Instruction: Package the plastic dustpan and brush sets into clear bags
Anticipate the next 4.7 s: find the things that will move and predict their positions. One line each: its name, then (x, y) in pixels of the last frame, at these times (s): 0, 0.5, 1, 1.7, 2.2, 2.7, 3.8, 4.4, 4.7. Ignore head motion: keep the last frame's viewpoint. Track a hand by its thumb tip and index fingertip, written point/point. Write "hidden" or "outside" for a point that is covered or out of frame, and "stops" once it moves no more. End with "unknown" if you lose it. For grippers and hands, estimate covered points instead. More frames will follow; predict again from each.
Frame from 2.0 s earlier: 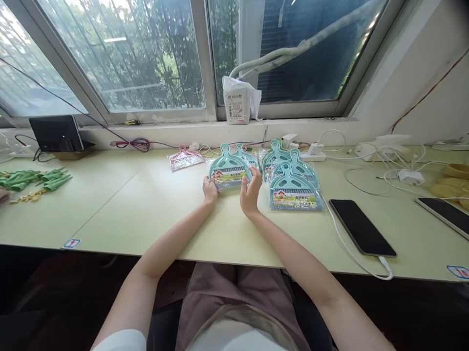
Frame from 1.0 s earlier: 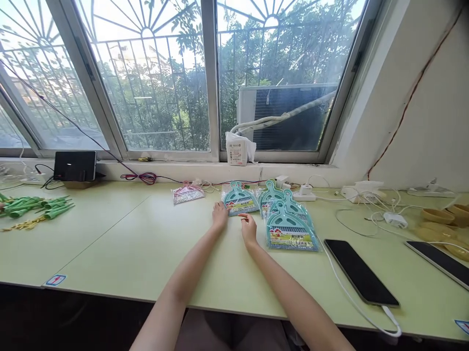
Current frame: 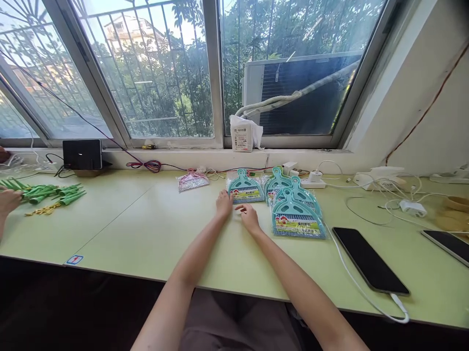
pink dustpan: (193, 180) (193, 180) (192, 180) (197, 200) (204, 213) (206, 218) (209, 216) (208, 210) (207, 207)
pink brush with white bristles: (193, 181) (193, 181) (193, 181) (198, 201) (203, 213) (205, 218) (209, 216) (207, 210) (207, 207)
colorful paper label card: (194, 185) (194, 185) (195, 185) (200, 206) (206, 221) (205, 231) (211, 226) (210, 220) (210, 214)
clear plastic bag: (193, 182) (193, 182) (192, 182) (198, 203) (204, 216) (206, 222) (209, 219) (209, 213) (208, 210)
left hand: (230, 194)/(229, 193) (206, 190)/(201, 185) (193, 191)/(191, 186) (187, 194)/(183, 191) (196, 216)/(196, 211) (203, 211)/(202, 208) (205, 208)/(205, 204) (203, 204)/(198, 196) (201, 201)/(194, 194)
right hand: (244, 214)/(235, 210) (244, 211)/(236, 210) (241, 212)/(233, 211) (237, 216)/(229, 218) (227, 225)/(220, 222) (220, 235)/(215, 226) (227, 219)/(224, 220) (230, 218)/(222, 222) (235, 213)/(227, 217)

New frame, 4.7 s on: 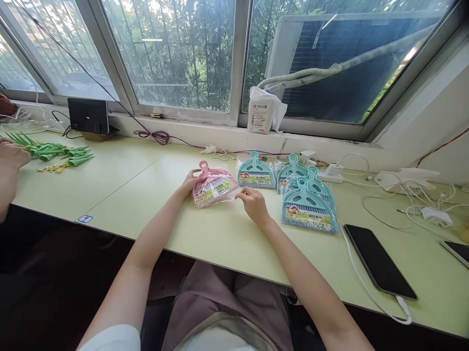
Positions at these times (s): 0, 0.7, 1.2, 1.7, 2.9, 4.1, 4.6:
pink dustpan: (214, 185) (218, 186) (227, 181) (229, 188) (235, 183) (223, 177) (240, 191)
pink brush with white bristles: (214, 185) (218, 186) (227, 181) (229, 188) (235, 183) (224, 178) (235, 196)
colorful paper label card: (216, 193) (221, 195) (231, 189) (235, 196) (241, 190) (231, 213) (231, 213)
clear plastic bag: (215, 189) (219, 189) (229, 187) (219, 192) (182, 170) stops
left hand: (208, 179)/(201, 171) (210, 178)/(206, 172) (215, 175)/(213, 175) (213, 176)/(215, 183) (180, 169)/(173, 162) (207, 175)/(207, 175) (227, 186)/(229, 184)
right hand: (243, 196)/(234, 199) (227, 208)/(223, 208) (237, 192)/(238, 195) (240, 194)/(238, 200) (246, 187)/(245, 190) (245, 185)/(245, 177) (234, 187)/(236, 189)

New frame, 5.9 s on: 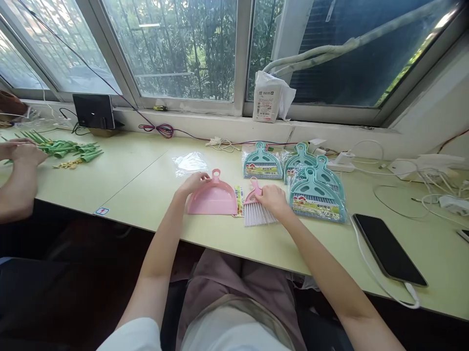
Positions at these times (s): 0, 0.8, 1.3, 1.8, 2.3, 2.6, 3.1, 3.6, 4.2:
pink dustpan: (213, 199) (213, 196) (213, 196) (213, 196) (213, 189) (219, 177) (230, 176) (230, 176) (224, 173)
pink brush with white bristles: (257, 205) (261, 201) (261, 201) (256, 201) (258, 198) (242, 185) (224, 182) (227, 180) (222, 177)
left hand: (212, 179)/(210, 182) (168, 160)/(176, 170) (166, 159)/(174, 167) (216, 180)/(208, 182) (210, 175)/(207, 173) (209, 163)/(209, 165) (218, 167)/(217, 169) (219, 167)/(216, 170) (210, 165)/(206, 167)
right hand: (257, 194)/(263, 196) (278, 173)/(277, 183) (273, 175)/(273, 183) (254, 192)/(263, 193) (256, 185)/(258, 184) (241, 167)/(241, 172) (222, 169)/(223, 168) (217, 163)/(214, 161) (227, 157)/(224, 152)

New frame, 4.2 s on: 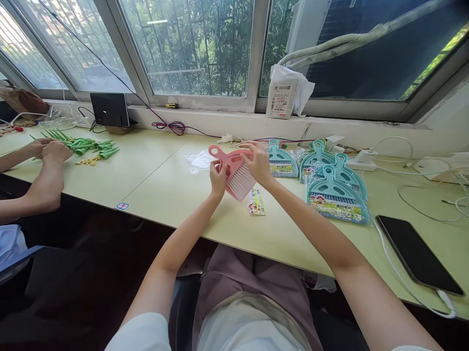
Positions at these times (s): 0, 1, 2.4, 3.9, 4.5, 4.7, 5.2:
pink dustpan: (239, 171) hidden (261, 183) (260, 183) (264, 185) (265, 186) (259, 187)
pink brush with white bristles: (238, 175) hidden (261, 183) (262, 182) (264, 184) (264, 185) (260, 185)
colorful paper label card: (256, 202) (297, 171) (271, 188) (275, 187) (277, 188) (276, 189) (273, 189)
clear plastic bag: (199, 160) (199, 160) (199, 160) (211, 174) (216, 175) (210, 176) (222, 167)
right hand: (244, 154)/(240, 149) (297, 169)/(287, 168) (268, 186)/(278, 171) (269, 186)/(273, 182) (271, 186)/(275, 183) (271, 187)/(275, 184) (267, 187)/(271, 184)

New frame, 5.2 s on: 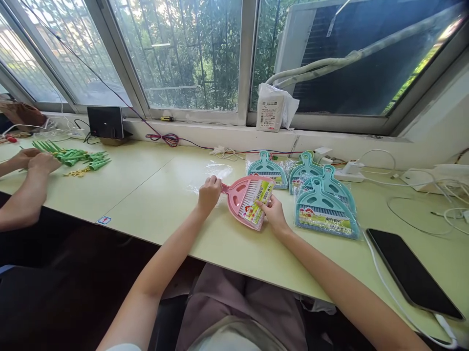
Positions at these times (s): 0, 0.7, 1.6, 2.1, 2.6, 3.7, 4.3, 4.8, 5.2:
pink dustpan: (248, 200) (247, 201) (252, 195) (253, 194) (269, 178) (269, 179) (272, 178) (276, 180) (270, 174)
pink brush with white bristles: (247, 199) (246, 200) (250, 194) (251, 193) (269, 178) (269, 178) (273, 177) (277, 180) (271, 175)
colorful paper label card: (259, 203) (258, 205) (261, 200) (261, 199) (278, 188) (276, 191) (281, 192) (281, 192) (278, 187)
clear plastic bag: (211, 179) (222, 181) (220, 188) (229, 180) (263, 165) (265, 170) (270, 170) (278, 171) (276, 168)
left hand: (218, 184)/(220, 186) (231, 189)/(230, 192) (230, 188)/(238, 172) (239, 185)/(249, 172) (234, 165)/(206, 152) (262, 180)/(262, 173) (269, 192)/(263, 181) (277, 200)/(271, 183) (270, 196)/(265, 181)
right hand: (255, 200)/(259, 197) (253, 201)/(258, 197) (257, 196)/(262, 192) (258, 196)/(262, 191) (277, 186)/(280, 185) (275, 188)/(279, 187) (282, 186)/(284, 183) (298, 177)/(293, 181) (289, 180)/(286, 175)

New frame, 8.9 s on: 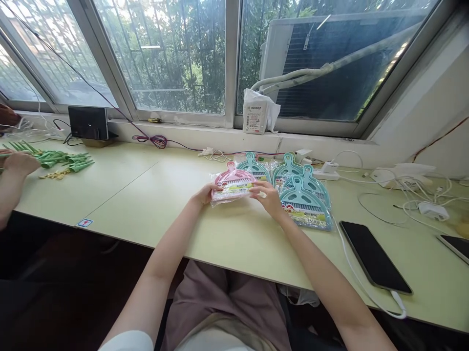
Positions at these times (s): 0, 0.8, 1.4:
right hand: (250, 195)/(249, 188) (256, 188)/(255, 187) (256, 188)/(258, 187)

